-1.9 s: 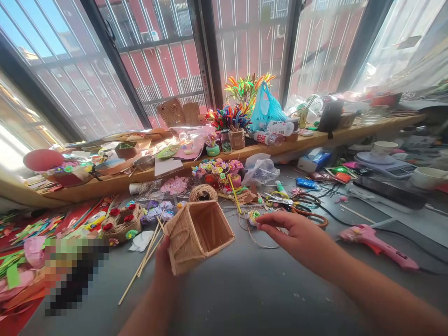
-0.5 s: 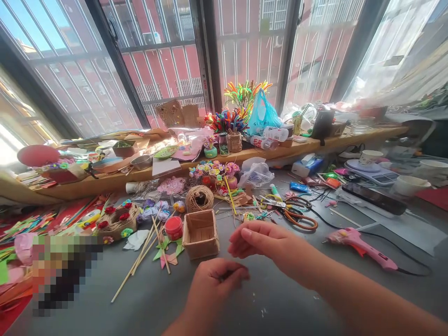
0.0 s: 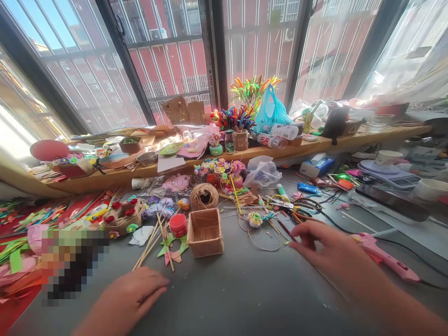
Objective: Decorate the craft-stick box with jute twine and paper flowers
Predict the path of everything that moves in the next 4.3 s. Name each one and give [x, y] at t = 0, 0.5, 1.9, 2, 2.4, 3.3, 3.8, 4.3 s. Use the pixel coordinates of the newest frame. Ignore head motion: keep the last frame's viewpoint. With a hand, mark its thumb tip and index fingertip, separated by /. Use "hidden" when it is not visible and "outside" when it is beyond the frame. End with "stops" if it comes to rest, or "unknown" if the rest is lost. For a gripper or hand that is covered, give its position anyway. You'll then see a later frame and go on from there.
twine-wrapped craft-stick box: [205, 232] [205, 232] [244, 250] [243, 251] [240, 257] [237, 245] [238, 254] [239, 259]
left hand: [165, 288]/[169, 293] [172, 254]/[174, 232] [237, 270]/[220, 219] [239, 284]/[216, 223] [238, 294]/[211, 232] [229, 275]/[206, 224] [236, 297]/[212, 231] [172, 240]/[189, 231]
right hand: [294, 240]/[293, 237] [228, 253]/[220, 230] [255, 241]/[254, 219] [259, 241]/[258, 218] [264, 235]/[256, 224] [254, 262]/[245, 248] [255, 246]/[248, 244] [262, 243]/[250, 241]

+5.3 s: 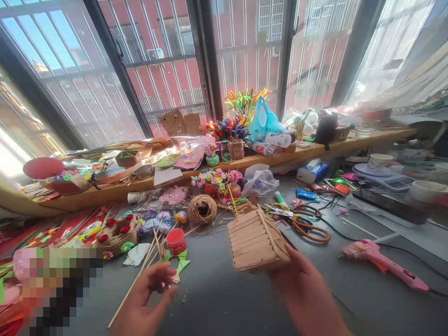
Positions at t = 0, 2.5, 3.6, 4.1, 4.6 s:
twine-wrapped craft-stick box: [257, 242] [242, 268] [239, 228] [219, 217] [219, 221]
pink hot glue gun: [378, 258] [378, 258] [378, 258] [371, 251] [356, 232]
left hand: [173, 283]/[170, 280] [216, 313]/[202, 236] [237, 243]/[220, 215] [206, 221]/[216, 214] [206, 223]/[215, 218]
right hand: [284, 240]/[274, 234] [265, 295]/[251, 292] [423, 253]/[415, 245] [381, 266]/[375, 252] [344, 242]/[342, 232]

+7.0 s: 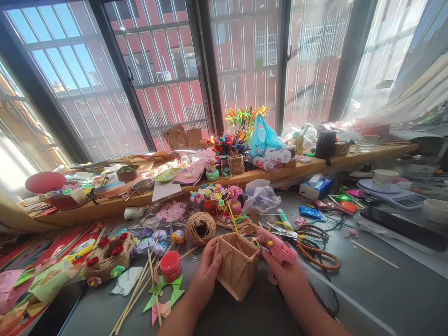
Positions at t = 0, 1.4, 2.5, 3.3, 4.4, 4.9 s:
twine-wrapped craft-stick box: [237, 264] [235, 263] [235, 263] [236, 253] [228, 249] [222, 245]
pink hot glue gun: [277, 249] [263, 269] [264, 268] [280, 256] [294, 256] [299, 253]
left hand: [221, 254]/[221, 239] [232, 272]/[224, 248] [234, 276]/[224, 250] [227, 256]/[220, 243] [219, 256]/[212, 238] [203, 243]/[218, 238]
right hand: [260, 251]/[261, 248] [246, 276]/[257, 293] [247, 274]/[262, 299] [265, 263]/[271, 277] [279, 258]/[283, 270] [286, 252]/[288, 261]

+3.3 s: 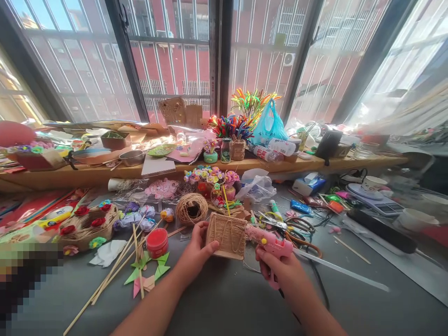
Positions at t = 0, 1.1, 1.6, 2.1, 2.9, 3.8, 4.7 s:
twine-wrapped craft-stick box: [227, 236] [218, 232] [213, 227] [228, 245] [227, 244] [217, 234] [217, 233]
pink hot glue gun: [271, 244] [289, 245] [293, 243] [276, 251] [280, 247] hidden [261, 256]
left hand: [217, 239]/[211, 225] [209, 238]/[202, 220] [194, 224]/[210, 220] [207, 228]/[223, 230] [211, 242]/[217, 226] [204, 233]/[202, 218] [205, 232]/[204, 218]
right hand: [255, 249]/[259, 261] [273, 246]/[274, 257] [281, 241]/[281, 249] [267, 251]/[260, 265] [268, 247]/[260, 239] unknown

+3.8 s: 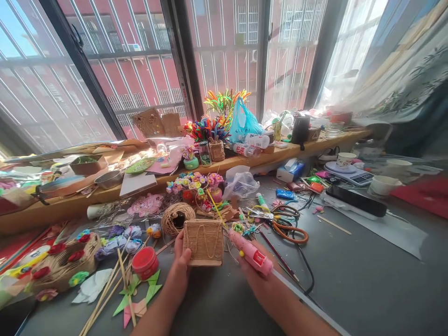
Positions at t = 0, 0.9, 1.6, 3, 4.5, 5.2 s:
twine-wrapped craft-stick box: [204, 242] [204, 241] [203, 241] [202, 240] [212, 249] [206, 245]
pink hot glue gun: hidden [247, 255] [245, 257] hidden [256, 246] [253, 253]
left hand: [188, 245]/[189, 229] [189, 243]/[190, 228] [188, 243]/[188, 228] [180, 239]/[191, 228] [192, 242]/[210, 235] [185, 240]/[202, 232]

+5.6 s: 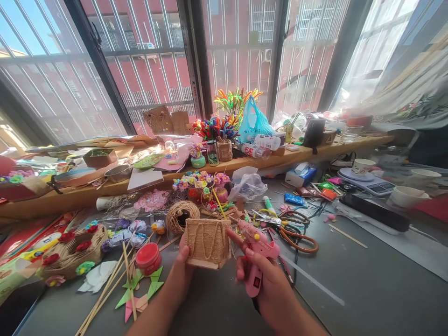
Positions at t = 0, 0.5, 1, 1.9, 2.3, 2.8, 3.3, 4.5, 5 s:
twine-wrapped craft-stick box: [207, 243] [202, 237] [199, 237] [204, 240] [213, 254] [211, 251] [210, 244] [221, 248] [219, 251]
left hand: [186, 243]/[194, 225] [180, 237]/[192, 224] [179, 233]/[194, 224] [184, 236]/[203, 228] [189, 243]/[201, 242] [189, 242]/[198, 239] [187, 239]/[204, 231] [204, 249]/[205, 232] [209, 253]/[206, 231]
right hand: [246, 247]/[233, 238] [245, 247]/[248, 242] [239, 261]/[244, 259] [241, 251]/[241, 248] [243, 244]/[243, 245] [242, 247]/[243, 244] [234, 254]/[233, 233] [234, 247]/[239, 229] [228, 259]/[236, 233]

